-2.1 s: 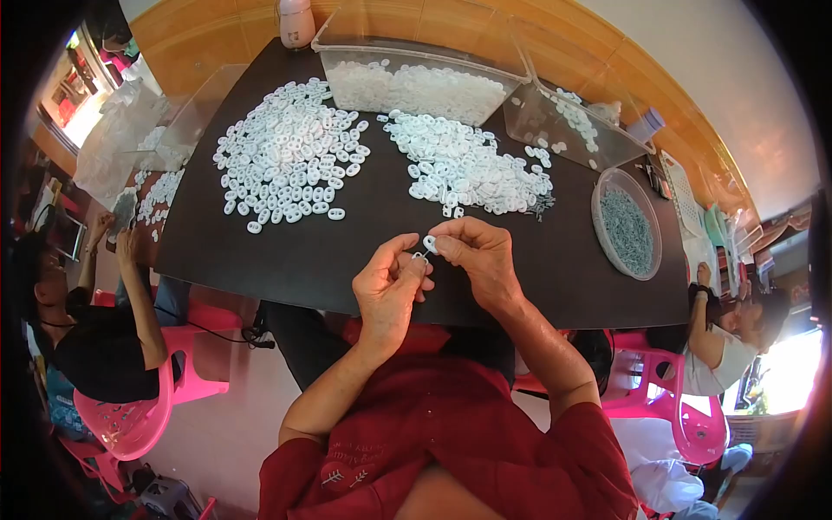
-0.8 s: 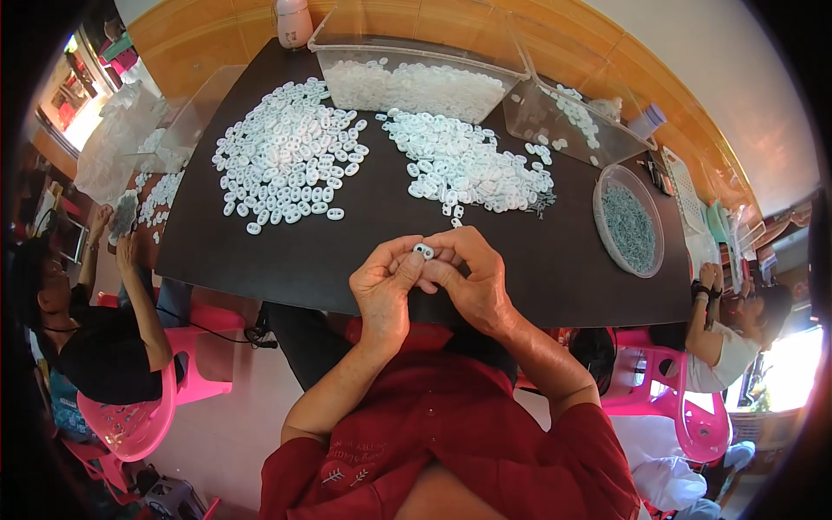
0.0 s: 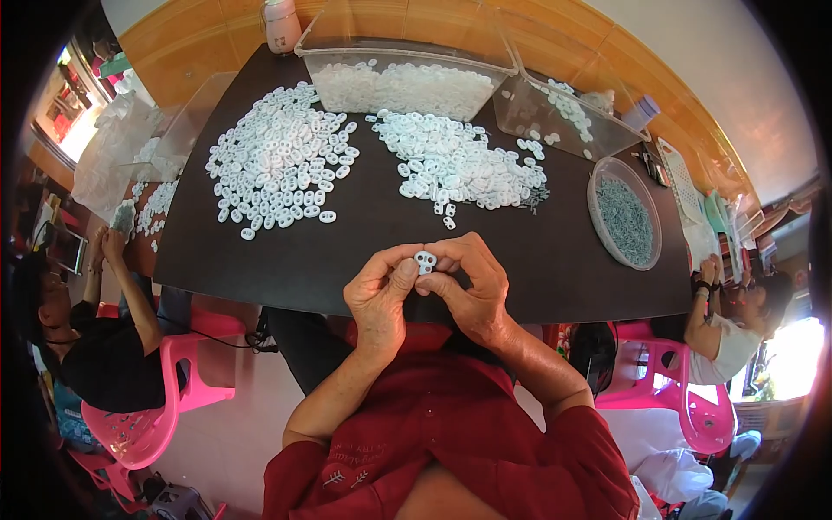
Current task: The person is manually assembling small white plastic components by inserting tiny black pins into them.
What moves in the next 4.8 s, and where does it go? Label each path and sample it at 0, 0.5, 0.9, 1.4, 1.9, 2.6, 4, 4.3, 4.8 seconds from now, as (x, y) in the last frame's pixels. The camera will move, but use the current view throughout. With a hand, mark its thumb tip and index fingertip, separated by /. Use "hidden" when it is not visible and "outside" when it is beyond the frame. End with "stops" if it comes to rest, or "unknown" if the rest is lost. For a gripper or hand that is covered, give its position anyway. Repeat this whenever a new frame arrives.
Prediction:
white oval plastic shell: (425, 259) (421, 266) (423, 273) (420, 273) (421, 281) (447, 257) hidden hidden hidden
small white plastic insert: (450, 222) (450, 222) (450, 222) (450, 222) (450, 222) (450, 222) (431, 239) stops
left hand: (413, 262)/(417, 247) (411, 271)/(417, 254) (410, 276)/(419, 263) (404, 274)/(418, 264) (406, 279)/(418, 275) (419, 272)/(421, 253) (423, 236)/(423, 228) (430, 240)/(437, 239) (424, 241)/(430, 236)
right hand: (427, 274)/(431, 250) (423, 282)/(429, 261) (425, 281)/(432, 263) (419, 283)/(426, 264) (417, 290)/(429, 270) (451, 259)/(457, 249) (445, 241)/(449, 242) (442, 246)/(438, 251) (472, 211)/(472, 206)

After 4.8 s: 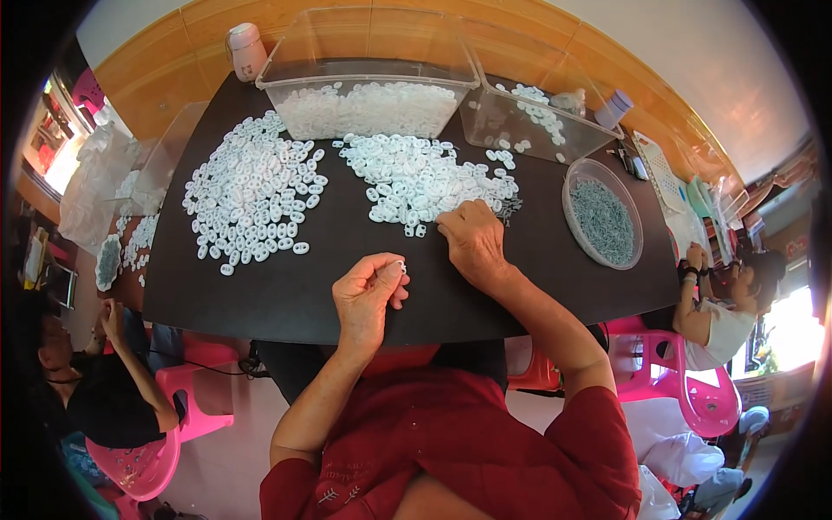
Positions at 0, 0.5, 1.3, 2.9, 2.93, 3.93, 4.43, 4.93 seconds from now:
small white plastic insert: (402, 266) (397, 265) (400, 276) (393, 278) (393, 277) (373, 270) stops
white oval plastic shell: hidden hidden (408, 230) (408, 230) (408, 230) (408, 230) (408, 230) (408, 249)
tiny dark pin: hidden hidden (404, 275) (396, 276) (397, 277) (381, 269) stops
left hand: (396, 264)/(402, 258) (394, 263)/(399, 261) (395, 273)/(399, 275) (391, 278)/(397, 277) (392, 278)/(398, 277) (370, 270)/(376, 267) (371, 272)/(376, 268) (369, 271)/(374, 260)
right hand: (444, 228)/(444, 223) (439, 234)/(442, 237) (412, 277)/(413, 267) (405, 280)/(403, 281) (405, 280)/(403, 281) (431, 212)/(416, 208) (430, 218)/(428, 218) (416, 252)/(410, 240)

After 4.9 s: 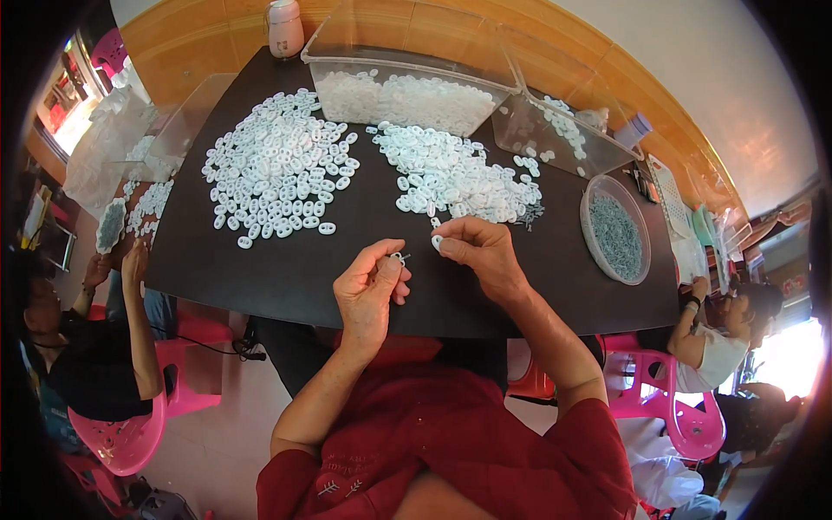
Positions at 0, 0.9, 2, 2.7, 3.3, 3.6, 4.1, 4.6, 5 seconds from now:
small white plastic insert: (397, 259) (418, 274) (409, 273) (405, 277) (415, 275) (417, 274) (419, 276) stops
white oval plastic shell: (437, 242) (425, 272) (423, 264) (419, 267) stops
tiny dark pin: (406, 256) hidden (416, 269) hidden hidden hidden hidden hidden hidden
left hand: (397, 259)/(402, 249) (413, 273)/(420, 264) (411, 276)/(413, 255) (409, 281)/(409, 258) (415, 277)/(412, 253) (416, 275)/(417, 255) (409, 263)/(418, 251) (414, 275)/(415, 255) (413, 280)/(415, 257)
right hand: (443, 245)/(438, 232) (432, 256)/(426, 265) (431, 258)/(421, 251) (427, 264)/(421, 258) (428, 264)/(422, 260) (429, 265)/(424, 261) (429, 276)/(423, 254) (427, 286)/(429, 261) (426, 290)/(426, 265)

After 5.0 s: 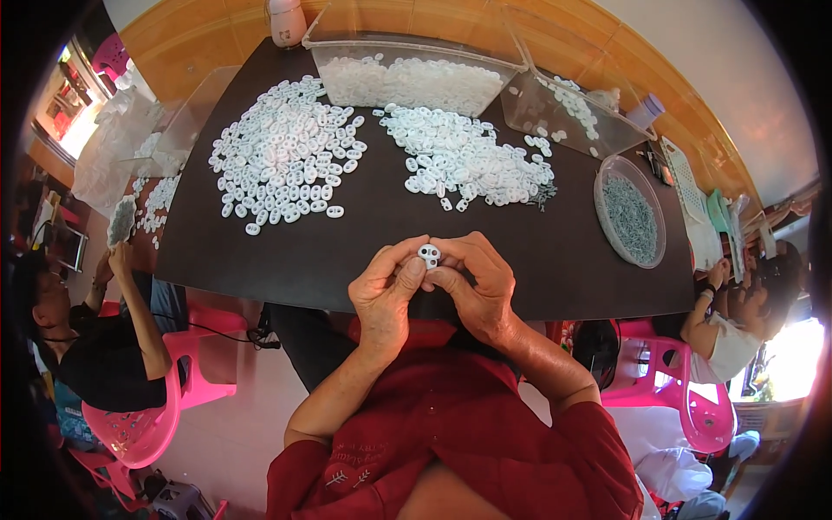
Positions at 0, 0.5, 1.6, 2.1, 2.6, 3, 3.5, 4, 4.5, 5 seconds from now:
white oval plastic shell: (429, 252) (426, 262) (426, 275) (424, 275) (431, 277) (433, 272) (437, 286) (430, 295) (433, 275) hidden
left hand: (421, 262)/(423, 239) (417, 268)/(420, 248) (413, 283)/(418, 260) (411, 286)/(418, 264) (420, 285)/(422, 263) (422, 280)/(423, 262) (422, 298)/(429, 274) (417, 307)/(422, 284) (415, 278)/(425, 258) (431, 268)/(428, 250)
right hand: (435, 272)/(434, 246) (432, 276)/(432, 252) (423, 280)/(433, 262) (424, 278)/(431, 267) (430, 279)/(437, 266) (434, 276)/(439, 263) (432, 292)/(445, 271) (424, 303)/(437, 283) (433, 277)/(445, 262) (591, 115)/(594, 107)

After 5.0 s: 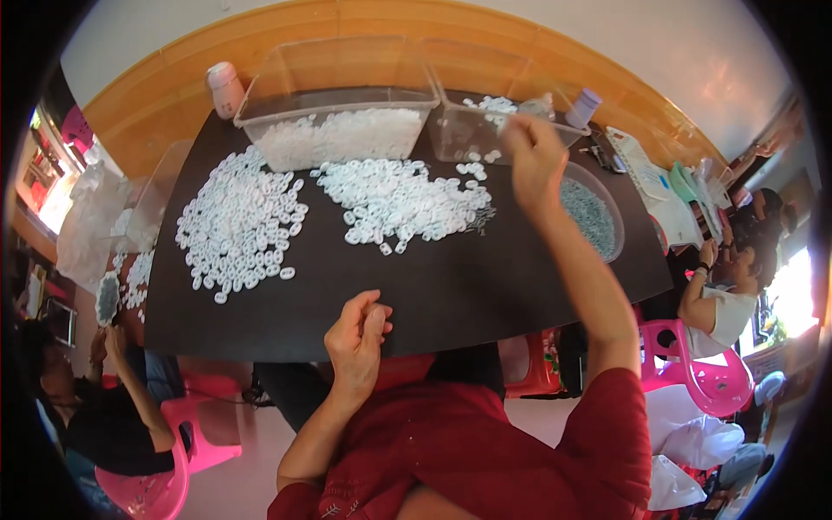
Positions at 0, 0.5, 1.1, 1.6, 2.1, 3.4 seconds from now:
small white plastic insert: (385, 248) (385, 248) (377, 264) (375, 285) (379, 289) (379, 292)
left hand: (381, 309)/(376, 293) (375, 297)/(374, 289) (369, 288)/(372, 279) (370, 284)/(375, 281) (376, 290)/(380, 285) (376, 292)/(380, 287)
right hand: (510, 131)/(512, 122) (418, 237)/(414, 234) (389, 263)/(395, 264) (393, 280)/(394, 282) (458, 229)/(456, 219) (464, 254)/(461, 244)

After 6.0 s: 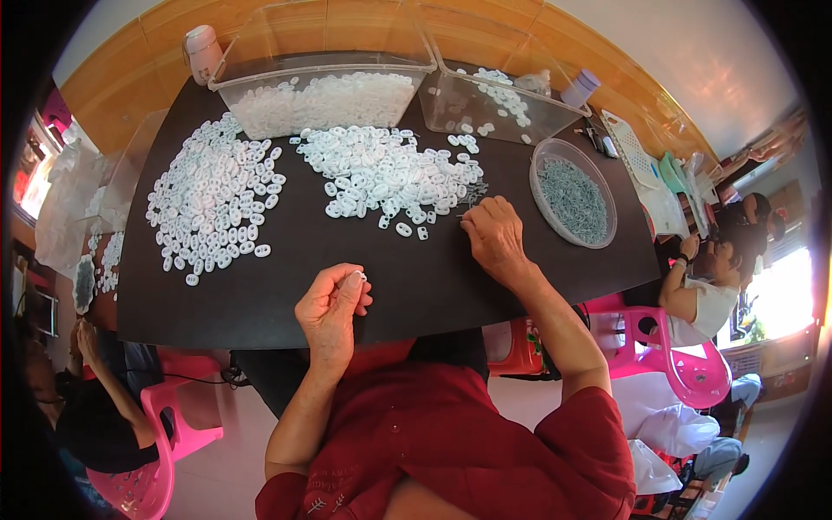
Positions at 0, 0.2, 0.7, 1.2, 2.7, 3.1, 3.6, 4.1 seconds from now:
white oval plastic shell: (403, 229) (403, 229) (403, 229) (403, 229) (402, 228) (396, 235) (365, 272) (365, 279)
right hand: (467, 222)/(471, 221) (464, 227)/(468, 228) (386, 276)/(387, 263) (382, 283)/(384, 270) (412, 232)/(411, 227) (411, 235)/(403, 231) (376, 266)/(365, 257) (374, 271)/(362, 266)

